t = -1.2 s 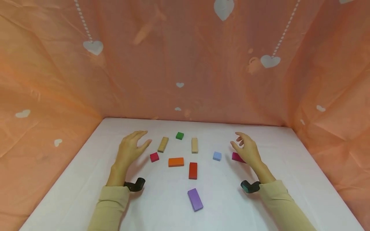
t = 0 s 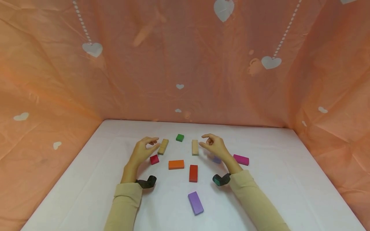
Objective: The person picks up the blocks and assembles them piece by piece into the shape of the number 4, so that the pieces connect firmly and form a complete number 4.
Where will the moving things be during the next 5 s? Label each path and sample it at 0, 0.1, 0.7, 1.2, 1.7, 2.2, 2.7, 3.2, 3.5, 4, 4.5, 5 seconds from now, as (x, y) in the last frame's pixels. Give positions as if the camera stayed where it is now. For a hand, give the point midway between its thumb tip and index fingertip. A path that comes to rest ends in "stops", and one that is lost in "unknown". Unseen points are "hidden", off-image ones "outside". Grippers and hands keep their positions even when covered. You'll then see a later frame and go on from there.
natural wood rectangular block: (164, 147) (164, 147) (164, 147) (164, 147) (163, 147) (163, 146) (164, 147) (167, 147) (169, 148) (170, 148) (173, 148) (175, 149)
left hand: (157, 142) (157, 143) (157, 146) (159, 148) (159, 149) (158, 150) (160, 151) (163, 151) (164, 152) (166, 153) (167, 153) (170, 155)
right hand: (199, 141) (197, 140) (188, 137) (185, 135) (182, 136) (180, 138) stops

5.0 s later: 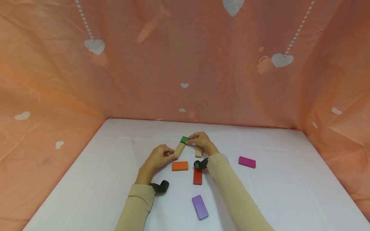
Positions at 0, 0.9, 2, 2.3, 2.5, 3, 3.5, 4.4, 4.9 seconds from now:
left hand: (174, 156) (175, 156) (176, 156) (175, 155) (173, 154) (166, 152) (160, 153) (154, 162) (156, 162)
right hand: (185, 141) (185, 142) (185, 141) (187, 138) (189, 138) (192, 143) (191, 152) (186, 162) (185, 165)

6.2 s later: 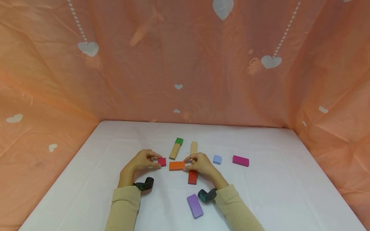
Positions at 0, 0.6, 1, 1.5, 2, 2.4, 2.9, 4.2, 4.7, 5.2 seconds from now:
small crimson square block: (162, 162) (162, 162) (162, 162) (164, 162) (166, 162) (168, 162) stops
left hand: (159, 162) (157, 163) (157, 163) (159, 164) (162, 164) (163, 163) (164, 163) (164, 164) (164, 163) (171, 162)

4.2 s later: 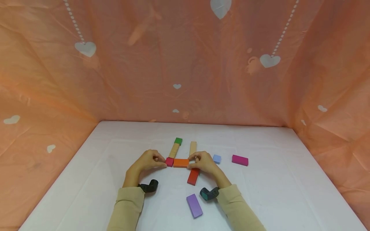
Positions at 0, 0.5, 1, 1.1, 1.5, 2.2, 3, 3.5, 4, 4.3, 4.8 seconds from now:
left hand: (163, 164) (163, 163) (170, 162) (171, 162) stops
right hand: (185, 164) (185, 164) (185, 164) (186, 164) (187, 162) (207, 158) (217, 159) (218, 160) (217, 160) (215, 160) (214, 161)

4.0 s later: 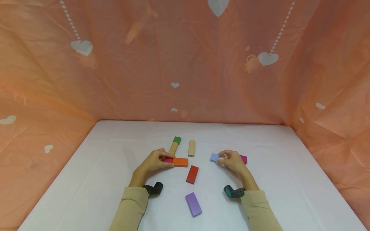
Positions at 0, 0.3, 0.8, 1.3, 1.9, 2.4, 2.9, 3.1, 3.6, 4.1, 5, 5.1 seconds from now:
small light blue square block: (214, 157) (213, 158) (211, 158) (209, 159) (207, 159) (206, 159) (205, 160) (204, 160) (203, 160) (202, 160) stops
right hand: (216, 159) (214, 159) (213, 159) (210, 160) (208, 160) (207, 160) (206, 161) (205, 161) (205, 161) (203, 161) stops

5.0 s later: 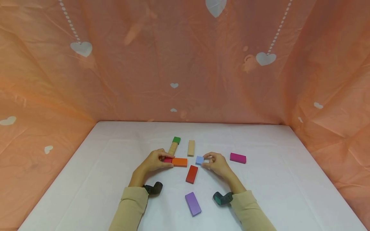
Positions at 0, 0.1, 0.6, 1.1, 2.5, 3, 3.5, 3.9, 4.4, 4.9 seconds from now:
small light blue square block: (199, 160) (199, 160) (198, 160) (197, 161) (193, 162) stops
right hand: (200, 161) (200, 161) (199, 162) (198, 162) (194, 163) stops

